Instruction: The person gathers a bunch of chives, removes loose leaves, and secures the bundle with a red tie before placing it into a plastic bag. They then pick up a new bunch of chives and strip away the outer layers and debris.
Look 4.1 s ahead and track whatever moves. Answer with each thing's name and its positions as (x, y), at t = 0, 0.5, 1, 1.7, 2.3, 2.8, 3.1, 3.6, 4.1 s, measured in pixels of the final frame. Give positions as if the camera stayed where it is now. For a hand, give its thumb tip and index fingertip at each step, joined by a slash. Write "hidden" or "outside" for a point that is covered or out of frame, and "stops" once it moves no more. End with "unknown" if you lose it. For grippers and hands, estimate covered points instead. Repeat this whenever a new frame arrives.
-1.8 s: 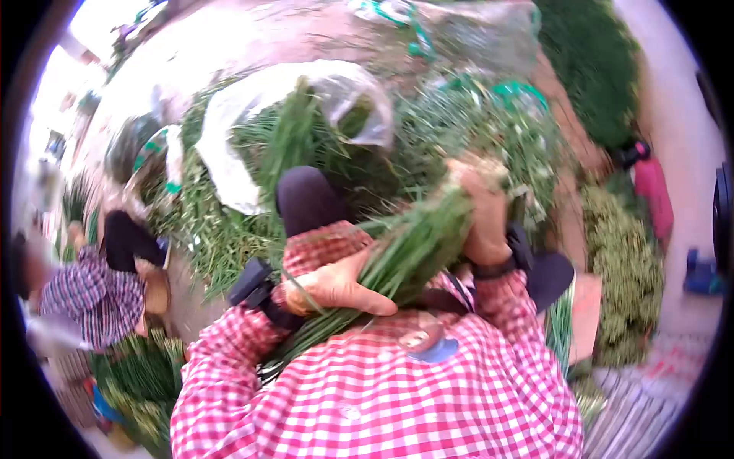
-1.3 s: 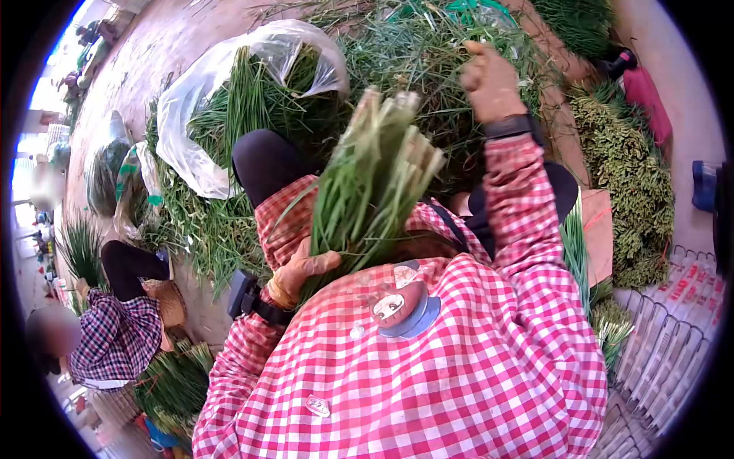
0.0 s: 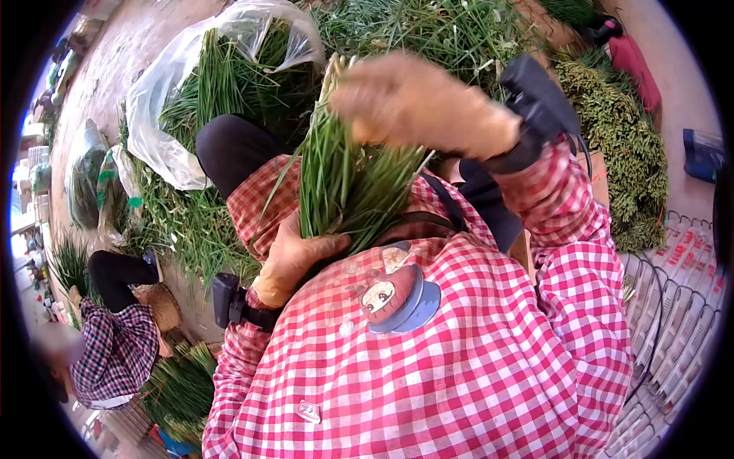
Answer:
bunch of green chives: (347, 178) (321, 157) (348, 147) (340, 157) (309, 163) (328, 178) (308, 181) (327, 178) (300, 190)
left hand: (345, 239)/(341, 204) (306, 207)/(319, 186) (337, 217)/(341, 190) (306, 233)/(315, 219) (301, 246)/(309, 228) (296, 247)/(306, 223) (299, 259)/(304, 226) (306, 267)/(296, 235) (325, 270)/(324, 238)
right hand: (335, 115)/(348, 120) (377, 153)/(354, 127) (391, 128)/(366, 105) (438, 85)/(419, 95) (368, 174)/(385, 142) (444, 55)/(458, 26) (351, 194)/(333, 140) (450, 55)/(461, 44) (328, 214)/(279, 147)

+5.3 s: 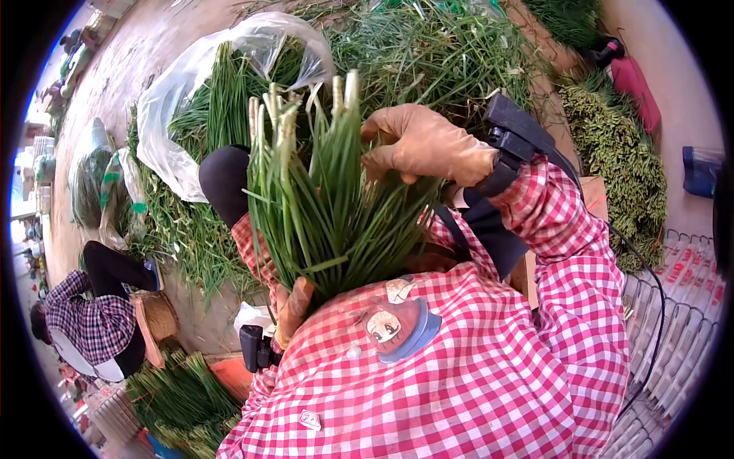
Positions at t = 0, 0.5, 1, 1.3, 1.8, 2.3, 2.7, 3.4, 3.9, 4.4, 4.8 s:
bunch of green chives: (327, 201) (328, 211) (333, 204) (332, 202) (340, 210) (339, 205) (326, 205) (331, 198) (355, 204) (356, 200) (366, 198)
left hand: (297, 284)/(301, 266) (308, 286)/(300, 261) (322, 279)/(322, 258) (320, 279)/(319, 258) (306, 268)/(303, 250) (302, 267)/(302, 254) (314, 276)/(317, 255) (331, 279)/(334, 251) (331, 286)/(339, 259) (337, 277)/(339, 248) (341, 279)/(341, 253)
right hand: (368, 164)/(365, 148) (377, 141)/(382, 105) (385, 172)/(378, 191) (506, 27)/(487, 32) (467, 90)/(464, 76) (461, 165)/(456, 164) (378, 223)/(377, 202) (333, 181)/(336, 166) (408, 114)/(394, 76) (450, 41)/(475, 16) (394, 102)/(401, 100)

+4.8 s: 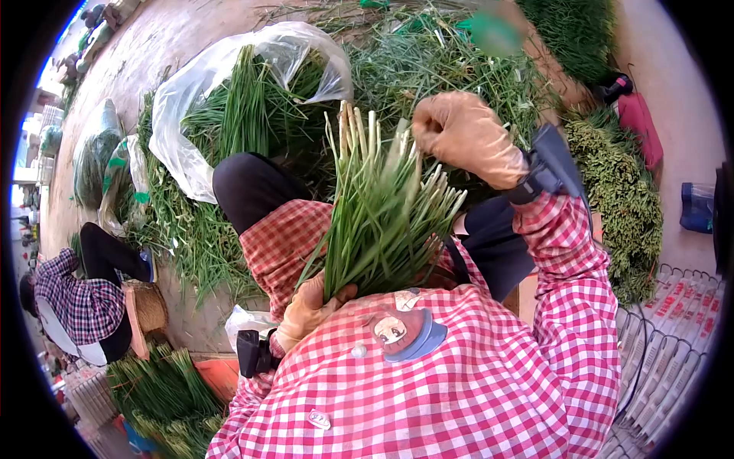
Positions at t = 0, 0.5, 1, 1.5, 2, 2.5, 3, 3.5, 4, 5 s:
bunch of green chives: (378, 216) (384, 230) (370, 230) (371, 202) (374, 215) (375, 203) (352, 208) (320, 205) (308, 203) (328, 212)
left hand: (347, 291)/(350, 266) (353, 291)/(355, 261) (326, 276)/(334, 254) (358, 264)/(344, 224) (296, 248)/(311, 194) (348, 285)/(358, 255) (326, 284)/(333, 257) (301, 277)/(316, 249) (292, 280)/(287, 256) (304, 278)/(312, 250)
right hand: (417, 129)/(423, 128) (380, 199)/(369, 170) (434, 113)/(427, 105) (396, 168)/(359, 174) (365, 146)/(311, 163) (482, 36)/(458, 35) (435, 159)/(431, 153) (471, 180)/(476, 145) (396, 206)/(386, 198) (408, 189)/(406, 177)

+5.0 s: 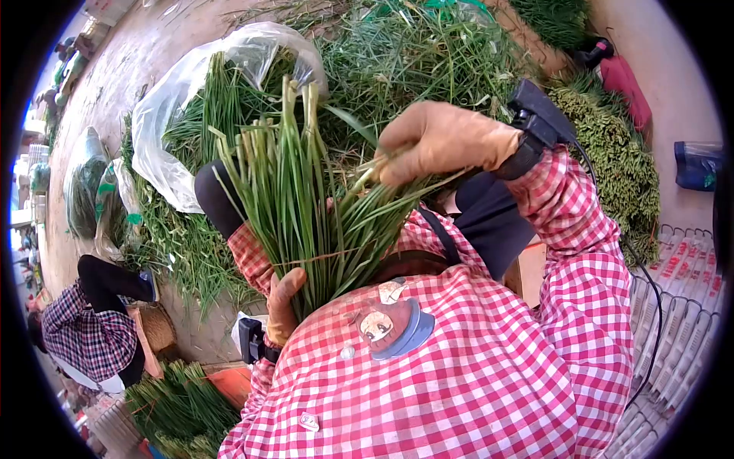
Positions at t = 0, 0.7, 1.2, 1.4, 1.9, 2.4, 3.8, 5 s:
bunch of green chives: (312, 212) (321, 210) (314, 212) (323, 202) (327, 210) (313, 213) (335, 212) (318, 195)
left hand: (297, 282)/(303, 252) (284, 247)/(331, 230) (280, 270)/(306, 250) (295, 263)/(335, 245) (298, 274)/(349, 252) (282, 256)/(333, 238) (290, 282)/(305, 247) (317, 297)/(318, 254)
right hand: (387, 181)/(385, 167) (459, 103)/(458, 87) (380, 205)/(389, 174) (378, 177)/(381, 162) (393, 132)/(385, 120) (466, 104)/(469, 101) (443, 191)/(423, 188) (523, 98)/(520, 96)

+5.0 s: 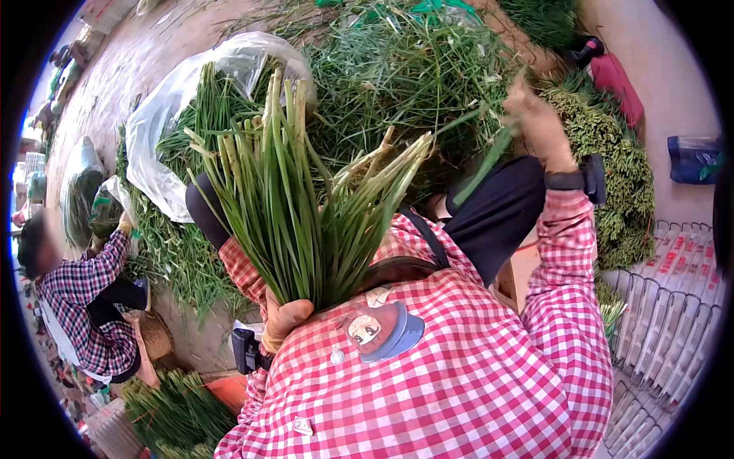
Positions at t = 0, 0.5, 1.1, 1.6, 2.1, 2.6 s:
bunch of green chives: (304, 204) (302, 202) (310, 206) (337, 202) (328, 202) (333, 209)
left hand: (304, 303)/(306, 261) (312, 309)/(310, 264) (290, 272)/(315, 250) (319, 287)/(324, 257) (315, 281)/(321, 255) (295, 267)/(317, 256)
right hand: (508, 100)/(505, 98) (398, 163)/(398, 183) (422, 125)/(424, 94) (435, 137)/(421, 147) (359, 150)/(377, 128) (402, 114)/(408, 113)

